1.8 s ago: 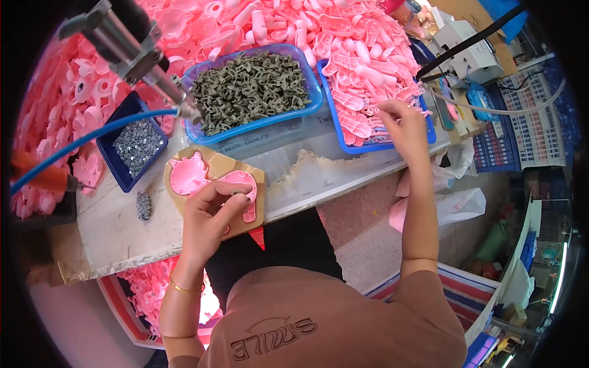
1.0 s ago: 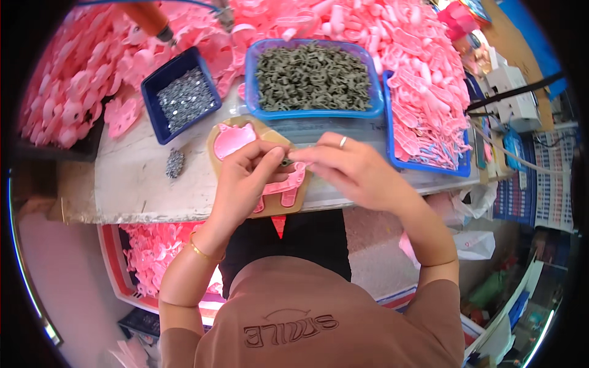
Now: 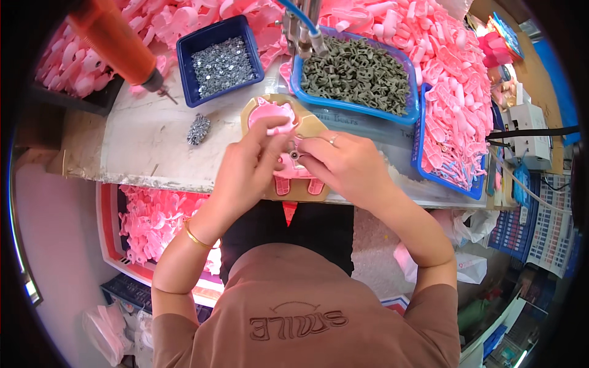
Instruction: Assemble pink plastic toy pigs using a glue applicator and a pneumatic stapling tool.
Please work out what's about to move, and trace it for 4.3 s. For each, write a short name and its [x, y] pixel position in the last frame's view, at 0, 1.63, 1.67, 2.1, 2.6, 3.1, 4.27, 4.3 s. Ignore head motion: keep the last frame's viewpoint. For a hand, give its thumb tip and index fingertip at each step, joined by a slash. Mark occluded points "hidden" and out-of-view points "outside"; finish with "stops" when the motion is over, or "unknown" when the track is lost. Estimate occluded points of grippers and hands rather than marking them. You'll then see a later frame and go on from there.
orange electric screwdriver: [115, 44] [115, 44] [115, 44] [115, 44] [195, 0] [221, 6] [374, 52] [375, 53]
small grey plastic lever: [294, 154] [282, 160] [282, 160] [277, 156] [283, 156] stops
left hand: [282, 137]/[286, 126] [281, 188]/[276, 165] [281, 188]/[276, 164] [279, 183]/[277, 162] [220, 87]/[216, 83] [222, 78]/[217, 74] [305, 169]/[302, 143] [306, 173]/[304, 148]
right hand: [306, 160]/[302, 147] [315, 162]/[322, 157] [315, 162]/[321, 157] [297, 143]/[303, 127] outside [182, 4]/outside [296, 103]/[294, 78] [304, 103]/[303, 81]

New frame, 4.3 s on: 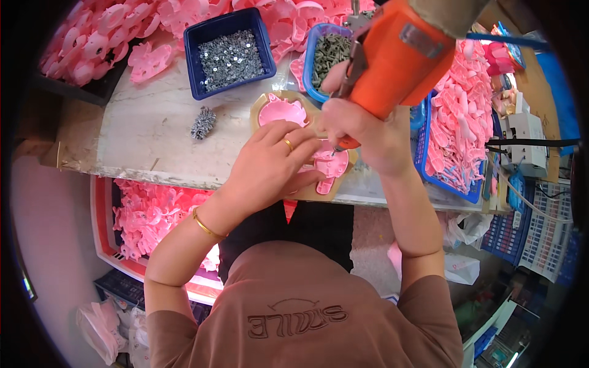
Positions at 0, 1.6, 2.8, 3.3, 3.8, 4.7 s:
orange electric screwdriver: [396, 60] [139, 23] stops
metal pneumatic tool with blue hose: [361, 20] [343, 0] [392, 13] outside stops
pink toy leg piece: hidden hidden hidden hidden [425, 56] [315, 144]
left hand: [314, 172]/[314, 147] [301, 183]/[306, 157] [289, 183]/[287, 173] [136, 244]/[123, 214] [272, 216]/[284, 189] [301, 181]/[326, 164]

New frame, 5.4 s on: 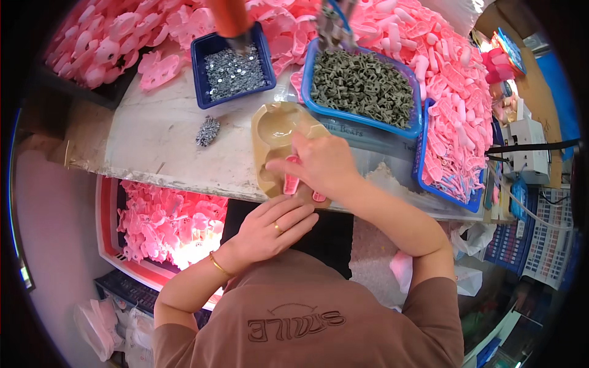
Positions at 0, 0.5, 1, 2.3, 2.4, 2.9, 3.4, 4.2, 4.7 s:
pink toy body shell: [160, 70] [160, 70] [208, 123] [300, 157] [300, 156] [300, 155] [305, 154] [294, 155] [294, 155]
small grey plastic lever: hidden hidden hidden hidden hidden [379, 89] [375, 99] [317, 165] [312, 161]
pink toy leg piece: [292, 175] [288, 190] stops
left hand: [300, 225]/[315, 217] [170, 94]/[168, 78] [214, 167]/[221, 152] [304, 187]/[306, 148] [303, 186]/[306, 147] [303, 184]/[305, 148] [320, 168]/[322, 140] [313, 153]/[318, 152] [310, 147]/[314, 147]
right hand: [272, 169]/[297, 153] [297, 166]/[300, 160] [323, 145]/[324, 142] [375, 111]/[376, 106] [377, 96]/[382, 90] [376, 89]/[381, 86] [375, 96]/[375, 96] [444, 163]/[446, 155] [458, 143]/[461, 136]

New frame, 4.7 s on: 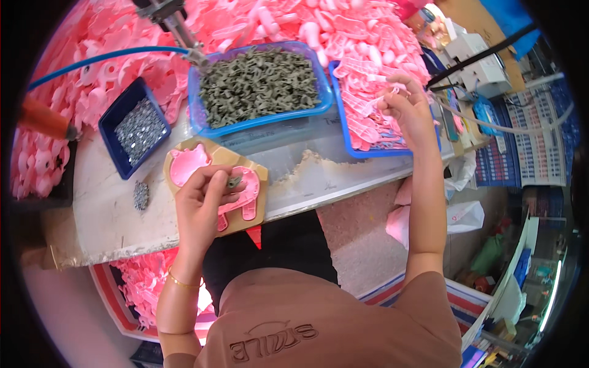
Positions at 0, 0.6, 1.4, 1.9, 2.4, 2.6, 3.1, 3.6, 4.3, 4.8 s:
orange electric screwdriver: [44, 120] [44, 120] [44, 120] [44, 120] [44, 120] [48, 122] [57, 126] [67, 131] [125, 87] [151, 98]
small grey plastic lever: [234, 182] [245, 173] [224, 192] [218, 194] stops
thin pink linkage rod: [388, 95] [252, 166] [229, 191] stops
left hand: [221, 172]/[230, 169] [228, 169]/[236, 170] [188, 176]/[194, 167] [218, 221]/[215, 204] [223, 220]/[218, 202] [221, 221]/[217, 202] [220, 218]/[216, 201] [133, 170]/[132, 164] [150, 136]/[145, 139] [219, 187]/[202, 180]
right hand: [387, 93]/[387, 84] [264, 163]/[283, 160] [235, 195]/[229, 186] [226, 197]/[223, 189] [243, 190]/[240, 181] [250, 189]/[251, 180] [248, 185]/[253, 179] [37, 164]/[37, 104] [93, 140]/[96, 104] [124, 185]/[114, 146]

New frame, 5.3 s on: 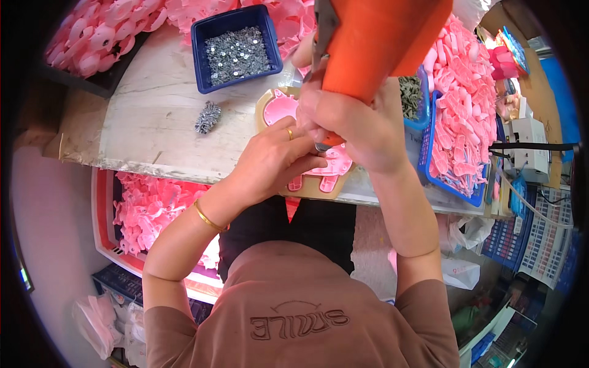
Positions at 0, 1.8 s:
orange electric screwdriver: [368, 51] [149, 24]
left hand: [319, 169]/[318, 147] [313, 184]/[315, 155]

